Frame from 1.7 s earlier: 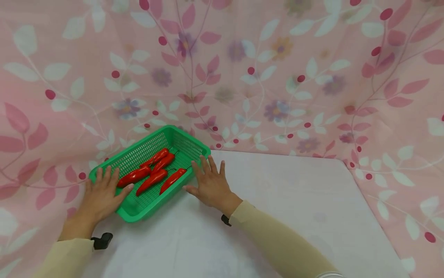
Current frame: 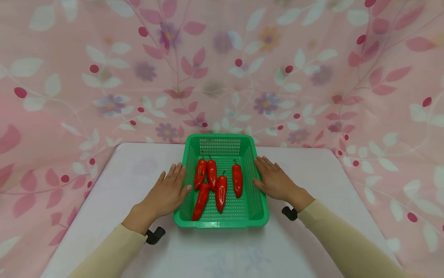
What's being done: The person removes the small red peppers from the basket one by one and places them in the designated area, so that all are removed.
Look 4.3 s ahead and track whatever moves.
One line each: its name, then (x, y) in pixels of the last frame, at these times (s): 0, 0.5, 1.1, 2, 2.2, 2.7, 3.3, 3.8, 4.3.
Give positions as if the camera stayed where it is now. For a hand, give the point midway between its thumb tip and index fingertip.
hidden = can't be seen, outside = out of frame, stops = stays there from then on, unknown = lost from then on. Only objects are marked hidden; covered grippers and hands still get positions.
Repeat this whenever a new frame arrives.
small red pepper: (212, 174) (212, 174) (212, 174) (212, 175) (212, 176) (212, 174) (219, 159) (229, 155) (253, 148)
right hand: (254, 170) (252, 171) (226, 155) (208, 164) (207, 166) (210, 163) (217, 148) (227, 143) (252, 136)

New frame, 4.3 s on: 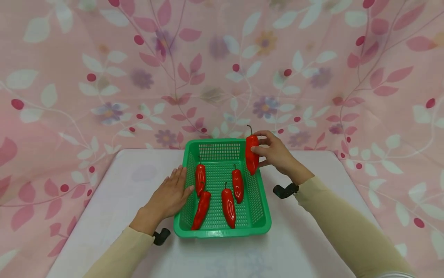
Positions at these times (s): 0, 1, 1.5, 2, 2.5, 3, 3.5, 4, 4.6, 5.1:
small red pepper: (252, 154) (274, 167) (272, 170) (270, 172) (268, 173) (267, 173) (264, 171) stops
right hand: (251, 141) (272, 157) (269, 161) (268, 163) (268, 164) (271, 164) (270, 156) (232, 158) (205, 161) (200, 167)

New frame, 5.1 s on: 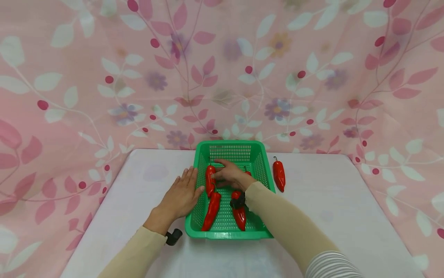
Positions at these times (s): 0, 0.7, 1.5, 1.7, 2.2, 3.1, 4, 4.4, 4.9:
small red pepper: (210, 180) (211, 175) (225, 162) (229, 161) (244, 161) (282, 159) (297, 171) (295, 173) (293, 174)
right hand: (211, 168) (208, 167) (223, 153) (227, 151) (242, 150) (280, 149) (294, 162) (292, 165) (290, 167)

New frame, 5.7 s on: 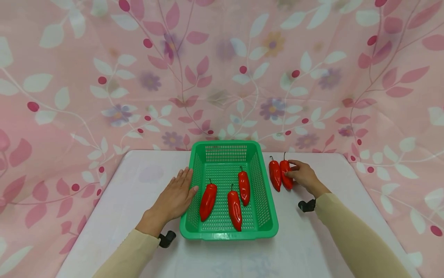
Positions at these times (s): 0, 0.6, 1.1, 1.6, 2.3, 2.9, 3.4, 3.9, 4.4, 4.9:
right hand: (286, 168) (289, 169) (289, 166) (285, 160) (264, 152) (216, 171) (209, 183) (203, 187) (201, 194) (201, 191)

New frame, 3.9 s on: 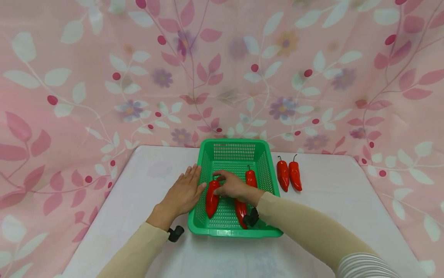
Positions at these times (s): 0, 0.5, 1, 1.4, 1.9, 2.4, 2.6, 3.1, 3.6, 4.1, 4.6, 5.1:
small red pepper: (212, 198) (212, 202) (211, 199) (211, 201) (216, 185) (223, 175) (227, 172) (237, 168) (251, 164) (268, 159) (289, 154) (305, 161)
right hand: (211, 184) (209, 191) (209, 188) (206, 191) (212, 175) (220, 165) (224, 161) (236, 156) (250, 154) (267, 148) (290, 143) (305, 151)

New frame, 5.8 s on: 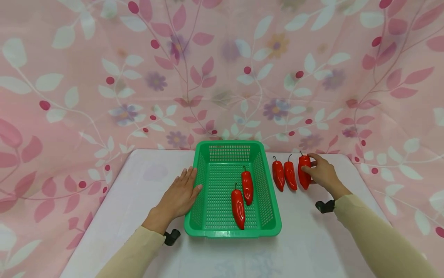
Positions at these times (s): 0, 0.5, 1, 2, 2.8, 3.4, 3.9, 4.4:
small red pepper: (305, 171) (304, 173) (302, 174) (301, 176) (303, 181) stops
right hand: (304, 163) (302, 166) (302, 167) (304, 170) (305, 169) (295, 161) (265, 159) (232, 180)

